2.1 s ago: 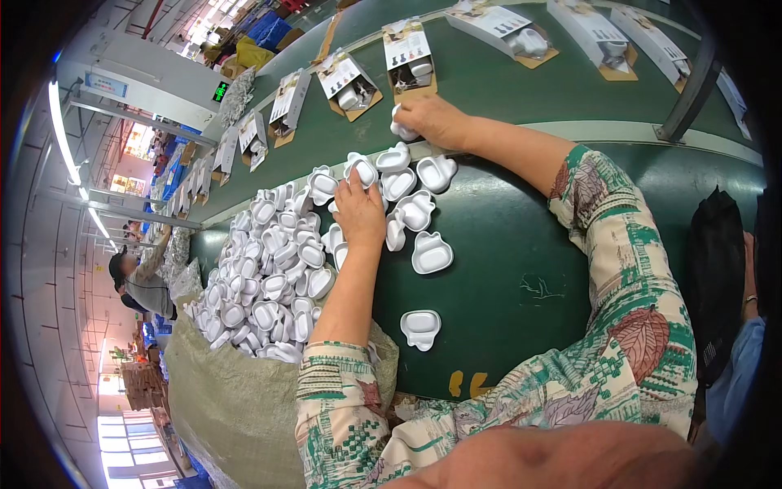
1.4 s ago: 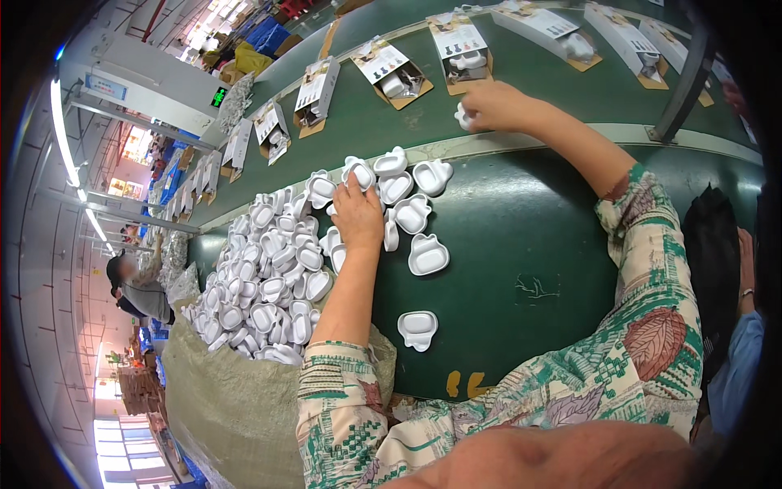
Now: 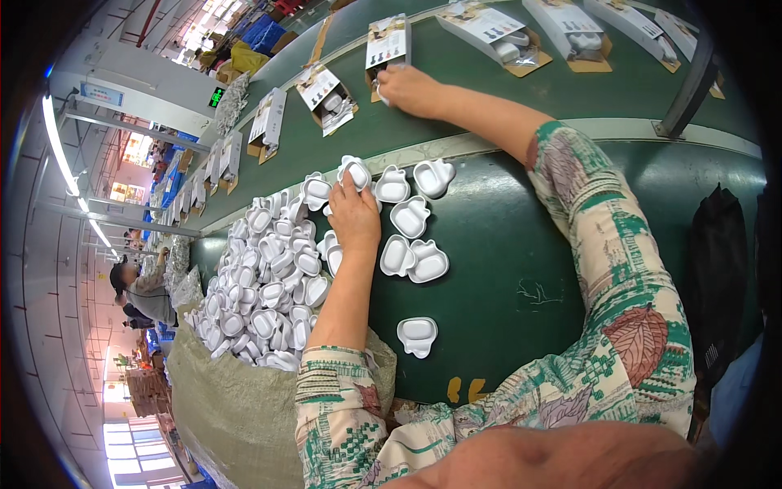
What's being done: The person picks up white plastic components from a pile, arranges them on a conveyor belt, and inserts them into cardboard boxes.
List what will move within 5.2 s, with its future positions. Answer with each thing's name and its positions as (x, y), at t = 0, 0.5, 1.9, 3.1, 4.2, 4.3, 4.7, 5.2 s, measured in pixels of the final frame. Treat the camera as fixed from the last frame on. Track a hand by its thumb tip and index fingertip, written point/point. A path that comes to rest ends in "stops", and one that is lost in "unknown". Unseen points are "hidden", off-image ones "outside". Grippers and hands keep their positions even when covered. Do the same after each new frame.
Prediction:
white plastic component: (384, 93) (432, 55) (432, 55) (432, 55) hidden hidden hidden hidden
white plastic component: (433, 177) (433, 177) (465, 57) (572, 36) hidden hidden hidden hidden
white plastic component: (392, 186) (392, 186) (392, 186) (436, 86) (546, 40) stops
white plastic component: (354, 172) (350, 174) (362, 170) (394, 144) (490, 117) (490, 117) (516, 112) (415, 97)
white plastic component: hidden hidden hidden (386, 188) (427, 92) (430, 78) (464, 61) (464, 61)
white plastic component: (428, 262) (428, 262) (428, 262) (428, 262) (417, 218) (409, 219) stops
white plastic component: (396, 256) (396, 256) (396, 256) (396, 256) (388, 211) (377, 214) stops
white plastic component: (417, 335) (417, 335) (417, 335) (417, 335) (364, 304) (355, 306) stops
left hand: (366, 190)/(345, 174) (365, 189)/(345, 174) (370, 187)/(351, 173) (380, 155)/(370, 138) (418, 245)/(405, 213) stops
right hand: (392, 100)/(388, 94) (414, 129)/(417, 121) (465, 63)/(464, 58) (448, 95)/(442, 91) (444, 97)/(440, 95) (444, 75)/(439, 73) (519, 104)/(524, 99) (433, 97)/(429, 96)

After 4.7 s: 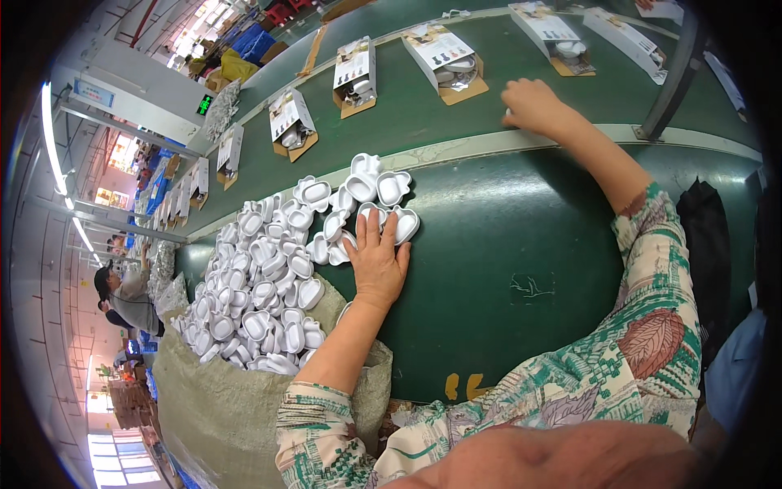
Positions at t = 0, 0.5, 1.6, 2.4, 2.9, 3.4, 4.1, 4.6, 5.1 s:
white plastic component: (510, 117) (410, 99) (474, 54) (474, 54) (474, 54) hidden hidden hidden hidden
white plastic component: (392, 187) (392, 187) (393, 188) (438, 116) (509, 68) (561, 66) (561, 66) hidden hidden
white plastic component: (360, 187) (360, 187) (360, 187) (360, 187) (360, 187) (349, 173) (422, 68) (482, 56) (482, 56)
white plastic component: (365, 166) (365, 166) (365, 166) (365, 166) (365, 166) (365, 166) (365, 166) (385, 140) (407, 128)
right hand: (510, 111)/(514, 106) (424, 101)/(421, 101) (419, 190)/(412, 187) (452, 125)/(447, 124) (509, 57)/(503, 53) (362, 177)/(356, 174) (419, 68)/(418, 61) (393, 154)/(394, 137) (409, 125)/(414, 120)

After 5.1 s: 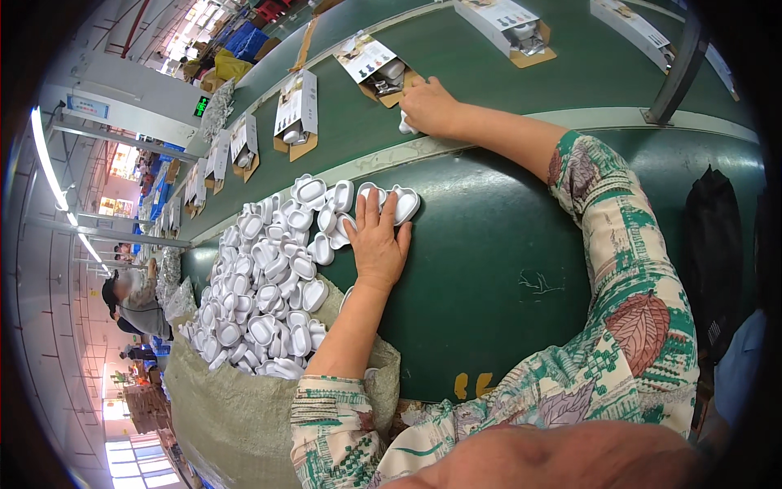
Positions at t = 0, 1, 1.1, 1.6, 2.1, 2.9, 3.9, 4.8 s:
white plastic component: (404, 203) (404, 203) (419, 138) (421, 99) (463, 66) (463, 66) hidden hidden
white plastic component: (370, 197) (387, 136) (405, 121) (405, 121) (447, 101) (397, 73) hidden (572, 42)
white plastic component: (407, 122) (496, 44) (496, 44) (496, 44) (496, 44) hidden hidden hidden
white plastic component: (342, 196) (383, 170) (390, 162) stops
white plastic component: hidden (376, 248) (376, 248) (385, 241) (392, 232) stops
white plastic component: hidden hidden (362, 215) (365, 209) (386, 195) stops
white plastic component: hidden hidden hidden (313, 166) (313, 166) (313, 166) (385, 122) (435, 49)
left hand: (407, 226)/(393, 195) (380, 184)/(365, 154) (348, 232)/(329, 205) (362, 232)/(338, 210) (364, 221)/(346, 199) (365, 221)/(347, 199) (357, 343)/(347, 296) (370, 269)/(346, 238)
right hand: (411, 117)/(416, 111) (433, 113)/(422, 104) (421, 149)/(412, 143) (433, 104)/(430, 100) (443, 112)/(444, 102) (402, 69)/(395, 65) (389, 123)/(390, 117) (432, 44)/(431, 41)

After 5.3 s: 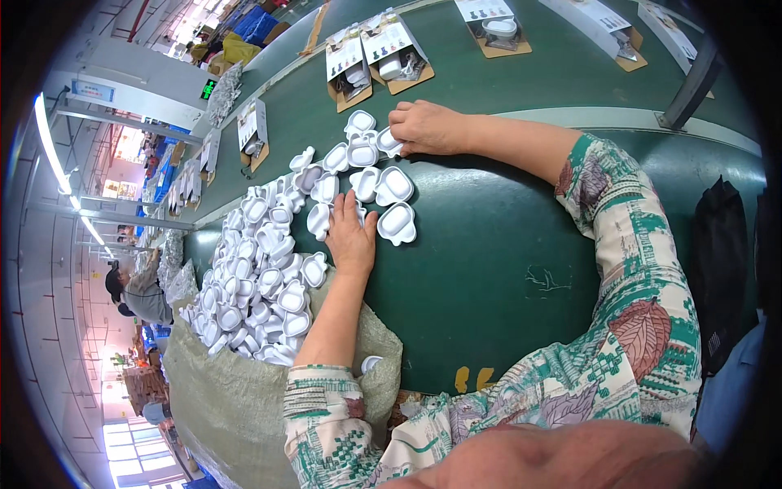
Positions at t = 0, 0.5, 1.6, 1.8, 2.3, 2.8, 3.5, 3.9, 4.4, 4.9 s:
white plastic component: (391, 141) (435, 67) (559, 39) (559, 39) (559, 39) hidden hidden hidden hidden hidden
white plastic component: (360, 123) (360, 123) (494, 37) (512, 34) (512, 34) (512, 34) hidden hidden hidden hidden
white plastic component: (336, 158) (336, 158) (336, 158) (336, 158) (401, 100) (411, 66) hidden hidden hidden hidden
white plastic component: (363, 152) (363, 152) (363, 152) (363, 152) (363, 152) (363, 152) (364, 160) (363, 156) (359, 155) (377, 98)
green woven sack: (238, 403) (238, 403) (238, 403) (238, 403) (238, 403) (238, 403) (238, 403) (266, 410) (277, 406) (264, 401)
left hand: (374, 216)/(350, 192) (369, 215)/(349, 193) (369, 212)/(350, 194) (367, 215)/(348, 196) (368, 215)/(349, 195) (372, 214)/(352, 194) (374, 245)/(362, 207) (344, 317)/(352, 306) (323, 351)/(312, 349) (325, 343)/(315, 326)
right hand: (406, 156)/(405, 140) (446, 75)/(443, 72) (490, 30)/(487, 25) (466, 46)/(461, 41) (417, 107)/(415, 102) (412, 58)/(407, 50) (382, 162)/(375, 148) (382, 153)/(379, 143) (384, 146)/(383, 139) (390, 105)/(385, 97)

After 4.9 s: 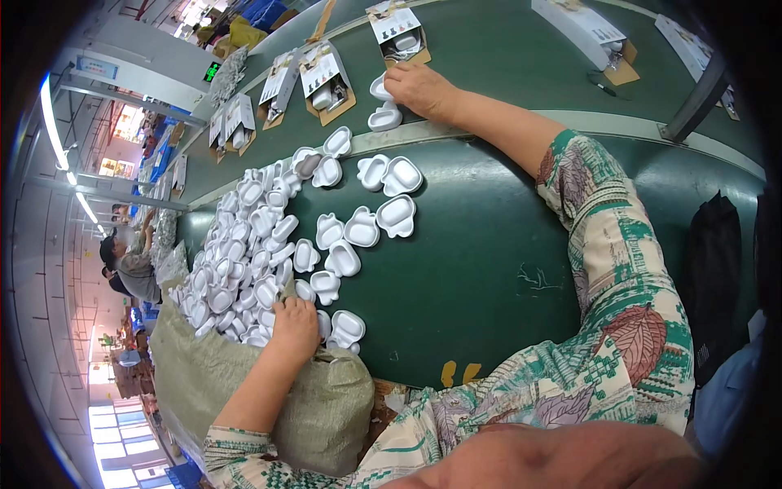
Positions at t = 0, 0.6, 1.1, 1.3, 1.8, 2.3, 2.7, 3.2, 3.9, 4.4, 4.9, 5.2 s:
white plastic component: (384, 87) (442, 39) (464, 37) (464, 37) hidden hidden hidden hidden hidden hidden hidden hidden
white plastic component: (385, 117) (385, 117) (422, 109) (432, 106) (446, 94) (475, 92) (530, 54) (577, 45) (577, 45) hidden hidden hidden
white plastic component: (337, 141) (337, 141) (337, 141) (337, 141) (337, 141) (337, 141) (337, 141) (470, 93) (413, 57) (413, 57) hidden hidden
white plastic component: (373, 171) (373, 171) (373, 171) (373, 171) (373, 171) (373, 171) (373, 171) (373, 171) (369, 168) (495, 46) (526, 44) hidden
white plastic component: hidden (356, 177) (341, 161) (341, 161) (341, 161) (341, 161) (341, 161) (341, 161) (341, 161) (341, 161) (336, 154) (390, 96)
white plastic component: hidden hidden (319, 181) (324, 181) (318, 175) (318, 175) (326, 152) (330, 143) stops
green woven sack: (250, 385) (206, 373) stops
left hand: (314, 331)/(305, 313) (330, 254)/(321, 223) (330, 195)/(324, 182) (335, 195)/(327, 182) (333, 194)/(326, 181) (341, 187)/(333, 168) (342, 179)/(335, 156) (340, 177)/(334, 154) (337, 175)/(330, 153) stops
right hand: (395, 97)/(391, 90) (430, 40)/(429, 38) (425, 112)/(424, 100) (430, 124)/(431, 106) (490, 99)/(486, 93) (463, 104)/(479, 93) (529, 50)/(539, 49) (508, 96)/(512, 88) (411, 163)/(407, 159) (506, 51)/(504, 47) (372, 147)/(366, 142) (441, 86)/(438, 83)

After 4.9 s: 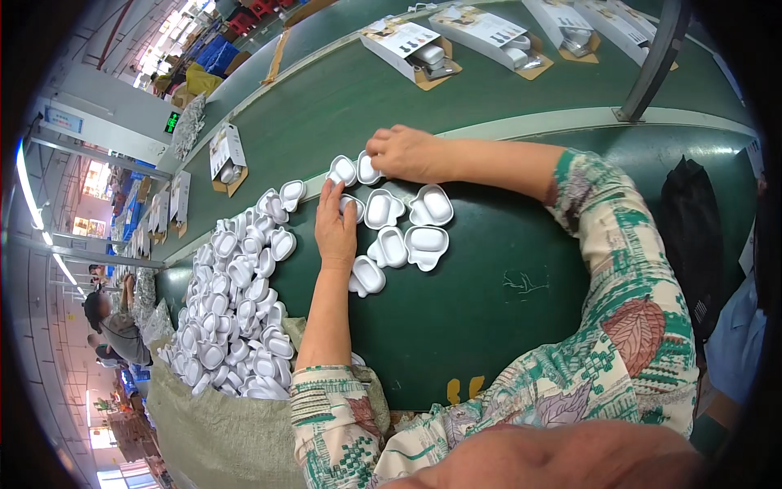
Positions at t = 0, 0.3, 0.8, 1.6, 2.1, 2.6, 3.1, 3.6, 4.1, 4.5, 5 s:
white plastic component: (430, 205) (430, 205) (430, 205) (430, 205) (430, 205) (430, 205) (430, 205) (437, 188) (385, 151) (367, 112) (414, 93)
white plastic component: (370, 167) (421, 105) (492, 46) hidden hidden hidden hidden hidden hidden hidden hidden
white plastic component: (342, 170) (342, 170) (342, 170) (357, 169) (360, 169) (412, 107) (447, 78) (447, 78) (447, 78) hidden hidden
white plastic component: hidden hidden hidden (307, 196) (307, 196) (307, 196) (307, 196) (307, 196) (307, 196) (307, 196) (370, 156)
green woven sack: (230, 438) (230, 438) (230, 438) (290, 451) (281, 452) (266, 444) (247, 446) stops
left hand: (351, 203)/(341, 181) (348, 203)/(340, 182) (344, 200)/(333, 180) (298, 357)/(286, 355) (319, 388)/(306, 386) (321, 401)/(314, 398) (305, 320)/(306, 309) (234, 318)/(222, 315) (299, 269)/(287, 267) (330, 256)/(302, 249) (325, 254)/(300, 245)
right hand: (388, 170)/(381, 165) (448, 102)/(445, 99) (489, 39)/(484, 33) (365, 185)/(360, 181) (376, 179)/(372, 170) (418, 119)/(413, 117) (419, 158)/(418, 146) (462, 198)/(456, 194) (409, 153)/(406, 149) (375, 105)/(372, 102) (377, 165)/(375, 160)

